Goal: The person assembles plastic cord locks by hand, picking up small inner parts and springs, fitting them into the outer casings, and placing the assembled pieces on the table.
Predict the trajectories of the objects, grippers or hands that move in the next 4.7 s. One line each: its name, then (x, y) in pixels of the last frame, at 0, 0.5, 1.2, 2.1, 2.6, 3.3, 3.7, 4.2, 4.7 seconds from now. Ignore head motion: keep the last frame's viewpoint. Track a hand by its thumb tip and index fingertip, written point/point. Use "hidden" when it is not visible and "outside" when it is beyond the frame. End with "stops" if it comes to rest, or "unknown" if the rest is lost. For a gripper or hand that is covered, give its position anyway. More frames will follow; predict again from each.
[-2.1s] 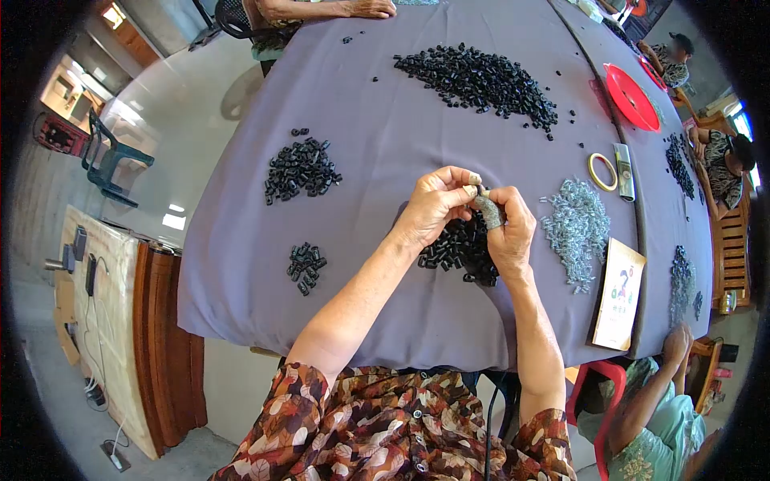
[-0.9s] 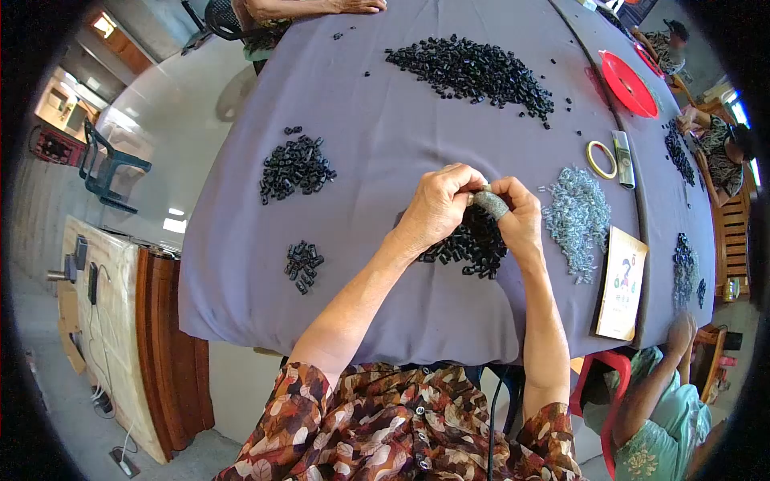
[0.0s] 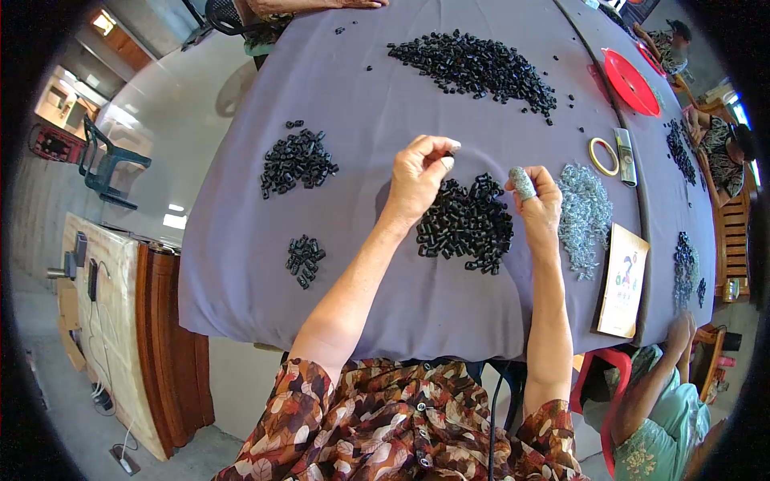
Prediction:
right hand: (515, 173)/(515, 180) (517, 189)/(512, 173) (510, 199)/(502, 187) (463, 191)/(461, 178) (488, 190)/(480, 174) (483, 185)/(464, 174) (473, 185)/(458, 176) (484, 176)/(486, 168) (485, 172)/(482, 160)

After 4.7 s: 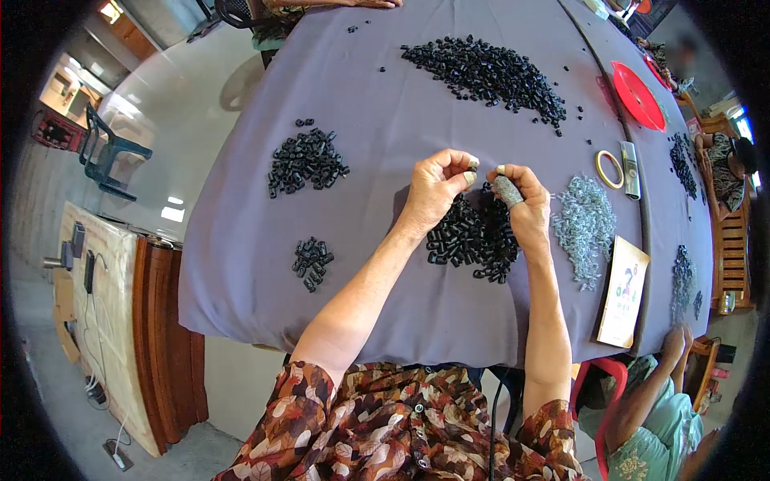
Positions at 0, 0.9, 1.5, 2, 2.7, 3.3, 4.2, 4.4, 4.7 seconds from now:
black plastic cord lock casing: (473, 170) (483, 177) stops
left hand: (474, 176)/(476, 165) (483, 180)/(483, 170) (480, 178)/(482, 171) (480, 177)/(483, 171) (485, 180)/(488, 177) (481, 181)/(484, 178) stops
right hand: (498, 182)/(495, 170) (494, 185)/(493, 175) (497, 181)/(496, 176) (493, 184)/(491, 177) (495, 189)/(494, 190) stops

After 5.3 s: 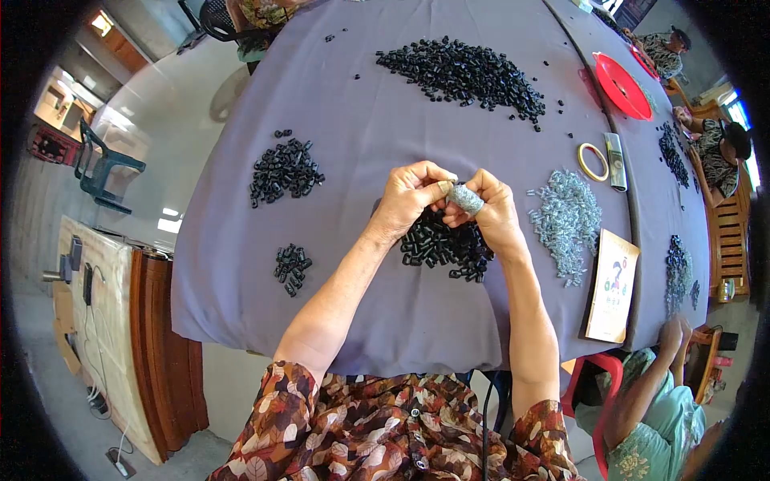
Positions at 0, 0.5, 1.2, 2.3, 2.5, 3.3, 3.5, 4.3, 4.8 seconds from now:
right hand: (456, 187)/(465, 196) (455, 187)/(463, 194) (455, 188)/(464, 195) (459, 182)/(459, 184) (457, 183)/(461, 185) (462, 185)/(467, 191) (462, 186)/(469, 193) (461, 184)/(471, 191) (453, 196)/(455, 181)

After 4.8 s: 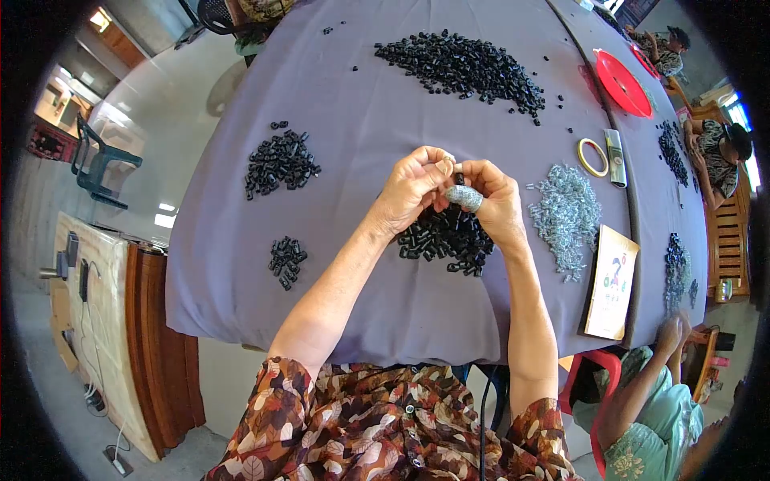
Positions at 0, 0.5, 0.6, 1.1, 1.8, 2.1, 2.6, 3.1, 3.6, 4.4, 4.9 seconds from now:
black plastic cord lock casing: (458, 179) hidden hidden hidden hidden hidden hidden hidden hidden (340, 239) (340, 239)
left hand: (450, 166)/(452, 163) (453, 175)/(451, 165) (448, 171)/(445, 162) (406, 147)/(403, 143) (411, 150)/(409, 145) (412, 150)/(409, 145) (418, 157)/(418, 156) (344, 236)/(348, 233) (366, 229)/(363, 222) (465, 198)/(452, 161) (413, 141)/(421, 133)
right hand: (451, 187)/(454, 172) (444, 193)/(448, 172) (448, 194)/(449, 172) (526, 174)/(526, 166) (545, 194)/(536, 182) (543, 194)/(536, 183) (508, 175)/(508, 166) stops

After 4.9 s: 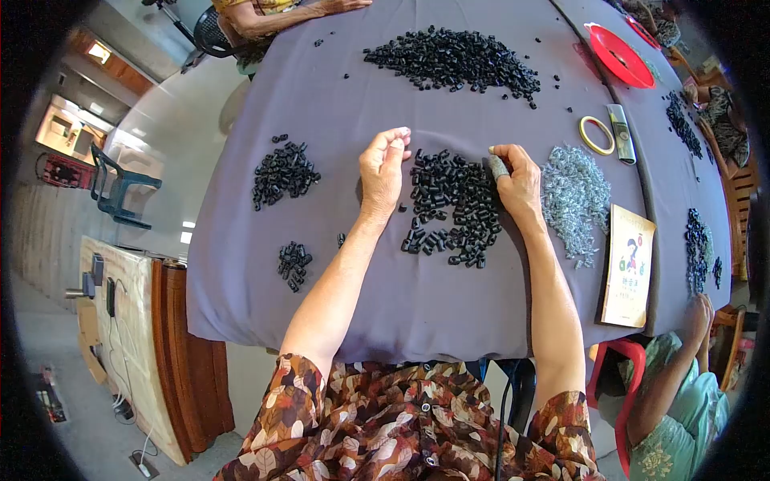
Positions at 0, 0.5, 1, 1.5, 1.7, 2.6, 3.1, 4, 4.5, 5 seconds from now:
black plastic cord lock casing: hidden hidden hidden hidden hidden hidden (408, 140) (424, 142) (430, 143) (421, 139)
left hand: (400, 139)/(408, 130) (406, 148)/(407, 141) (395, 182)/(386, 185) (423, 164)/(420, 162) (446, 148)/(442, 144) (375, 134)/(376, 130) (416, 140)/(412, 131) (426, 147)/(425, 139) (426, 148)/(430, 140) (421, 140)/(423, 135)
right hand: (502, 166)/(497, 152) (498, 165)/(495, 152) (499, 164)/(496, 151) (497, 163)/(495, 153) (496, 162)/(495, 152) (496, 161)/(495, 152) (503, 165)/(497, 151) (485, 145)/(486, 139) (452, 154)/(444, 137) (428, 163)/(411, 140)

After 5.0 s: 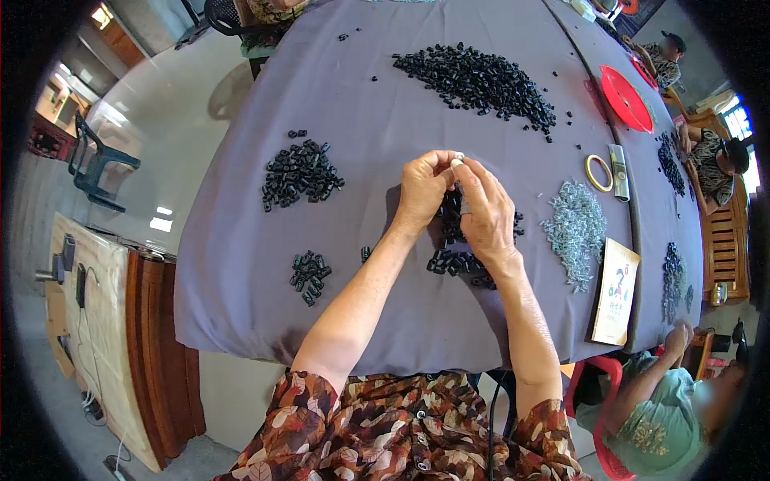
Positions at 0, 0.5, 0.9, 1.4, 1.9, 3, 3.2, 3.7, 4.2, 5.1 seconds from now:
left hand: (463, 164)/(464, 159) (450, 162)/(451, 152) (449, 160)/(450, 150) (453, 164)/(454, 154) (452, 162)/(454, 154) (454, 165)/(456, 156) stops
right hand: (471, 189)/(462, 165) (517, 198)/(514, 182) (478, 213)/(470, 198) (475, 218)/(469, 210) (510, 198)/(508, 188) (497, 189)/(490, 175) (499, 191)/(491, 177) (500, 192)/(492, 179) (497, 192)/(493, 176) (489, 207)/(480, 196)

